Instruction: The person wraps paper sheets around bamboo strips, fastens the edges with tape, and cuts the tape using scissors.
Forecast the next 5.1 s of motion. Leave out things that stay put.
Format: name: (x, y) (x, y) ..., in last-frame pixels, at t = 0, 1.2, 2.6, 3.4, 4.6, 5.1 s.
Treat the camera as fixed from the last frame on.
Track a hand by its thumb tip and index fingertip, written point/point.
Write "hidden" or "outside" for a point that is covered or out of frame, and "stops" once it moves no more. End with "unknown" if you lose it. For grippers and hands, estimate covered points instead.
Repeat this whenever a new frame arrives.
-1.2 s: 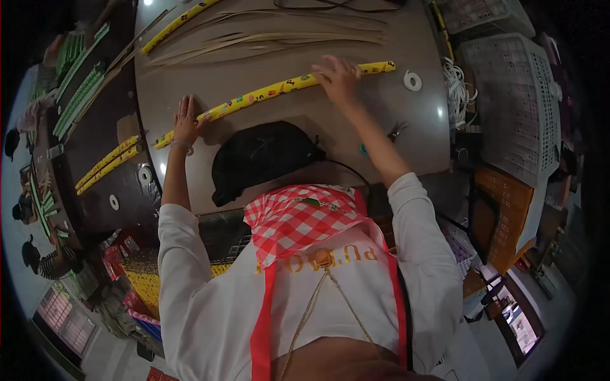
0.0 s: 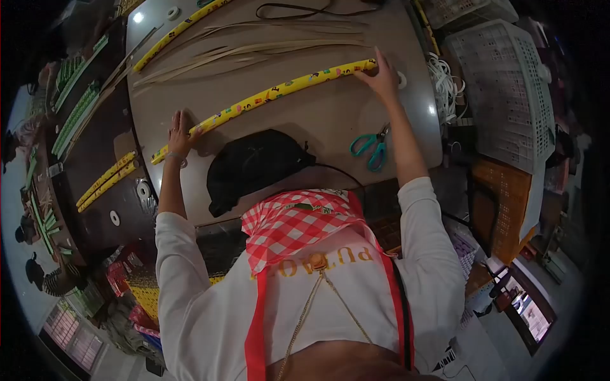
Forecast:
yellow patterned paper-wrapped bamboo strip: (262, 97) (258, 99) (254, 101) stops
right hand: (357, 72)/(377, 50) (331, 75)/(356, 66) (317, 83)/(337, 62) (340, 75)/(348, 65) (296, 86)/(304, 60) (284, 89)/(292, 63)

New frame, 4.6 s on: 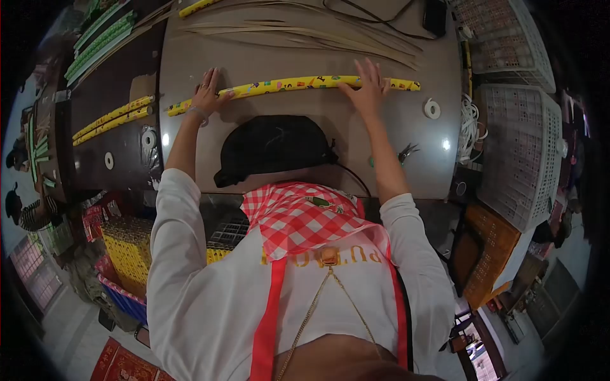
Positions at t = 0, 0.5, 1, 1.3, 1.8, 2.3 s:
right hand: (342, 83)/(358, 63) (329, 83)/(345, 61) (330, 84)/(333, 73) stops

